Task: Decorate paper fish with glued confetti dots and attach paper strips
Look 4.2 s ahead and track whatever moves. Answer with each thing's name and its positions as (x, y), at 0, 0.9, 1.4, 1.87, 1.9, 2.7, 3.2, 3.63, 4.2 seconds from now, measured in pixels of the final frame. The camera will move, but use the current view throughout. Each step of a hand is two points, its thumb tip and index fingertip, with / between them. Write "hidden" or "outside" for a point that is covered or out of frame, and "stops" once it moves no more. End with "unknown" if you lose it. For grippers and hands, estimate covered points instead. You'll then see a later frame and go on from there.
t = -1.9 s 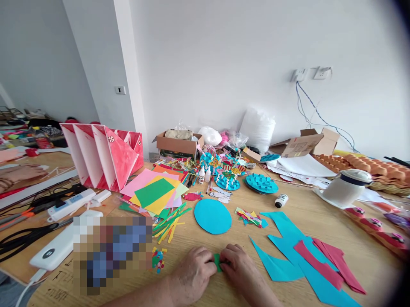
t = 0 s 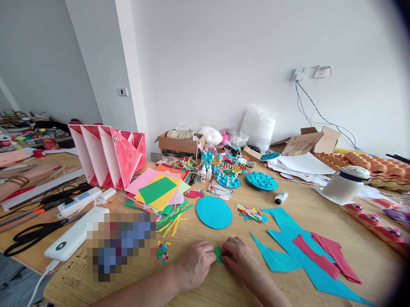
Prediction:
left hand: (212, 262)/(216, 266) (209, 260)/(215, 264) (166, 231)/(171, 234) (157, 241)/(167, 237) (157, 240)/(166, 238) (156, 240)/(166, 237) (160, 235)/(166, 236) (156, 235)/(163, 235) (157, 244)/(163, 244)
right hand: (228, 257)/(223, 261) (229, 258)/(223, 261) (228, 247)/(224, 253) (226, 248)/(224, 256) stops

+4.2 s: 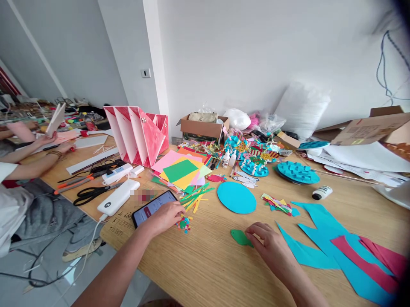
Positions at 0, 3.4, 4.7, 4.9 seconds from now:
small white glue bottle with yellow label: (233, 159) (245, 151) (266, 134) (269, 138)
left hand: (181, 217)/(186, 218) (261, 266)/(254, 266) (262, 163)/(255, 158) (264, 168)/(256, 163)
right hand: (248, 232)/(246, 239) (255, 152)/(250, 153) (265, 141)/(264, 144) (264, 157)/(253, 157)

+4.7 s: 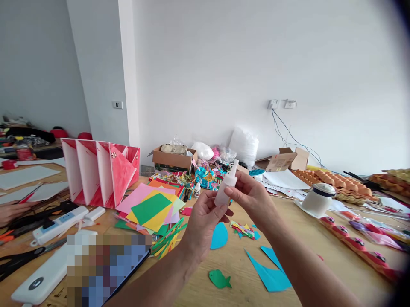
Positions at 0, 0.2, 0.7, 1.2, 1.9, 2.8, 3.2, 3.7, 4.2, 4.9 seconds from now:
small white glue bottle with yellow label: (226, 188) (228, 190) (222, 231) (217, 270) (212, 273) (221, 273) (238, 270) (262, 279) stops
thin white plastic seal ring: hidden hidden hidden hidden hidden (196, 231) (196, 231) (203, 237) (208, 242) (233, 235)
left hand: (226, 204)/(221, 197) (229, 208)/(222, 201) (219, 216)/(222, 207) (218, 254)/(218, 263) (211, 251)/(212, 264) (190, 222)/(193, 225) (189, 223)/(196, 225) (197, 229)/(201, 228) (203, 234)/(206, 230) (212, 246)/(218, 244)
right hand: (226, 187)/(226, 186) (227, 199)/(220, 197) (218, 242)/(213, 233) (210, 278)/(199, 272) (204, 278)/(197, 256) (215, 272)/(210, 266) (231, 272)/(232, 262) (253, 279)/(254, 272) unknown

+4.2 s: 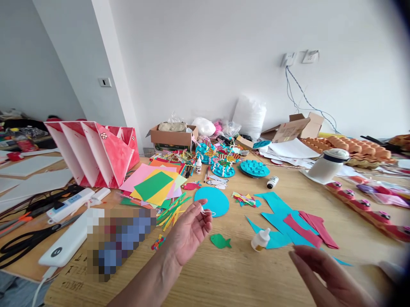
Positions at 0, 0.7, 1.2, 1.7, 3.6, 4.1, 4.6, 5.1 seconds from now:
small white glue bottle with yellow label: (261, 240) (261, 240) (261, 240) (261, 240) (244, 220) (237, 221) (254, 229) (237, 265)
thin white plastic seal ring: (207, 212) (233, 204) (250, 182) (249, 184) stops
left hand: (201, 206)/(205, 202) (211, 216)/(217, 214) (215, 228)/(219, 230) (217, 231)/(215, 237) unknown

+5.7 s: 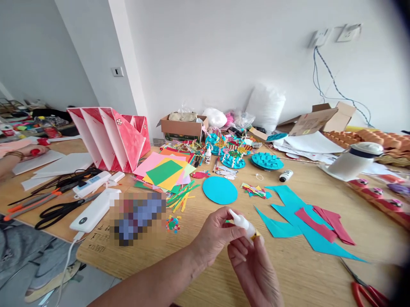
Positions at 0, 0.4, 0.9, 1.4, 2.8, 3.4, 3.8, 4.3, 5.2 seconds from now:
small white glue bottle with yellow label: (243, 226) (269, 213) (239, 209) (237, 212) (238, 213) (234, 215) (237, 212) (235, 213) (234, 213)
left hand: (249, 231)/(242, 218) (215, 237)/(223, 234) (224, 248)/(227, 232) stops
right hand: (256, 233)/(246, 228) (275, 209)/(269, 210) (235, 207)/(237, 209) (232, 213)/(234, 215) (232, 216)/(234, 214) (228, 216)/(233, 219) (231, 213)/(236, 214) (228, 216)/(233, 216) (226, 216)/(232, 217)

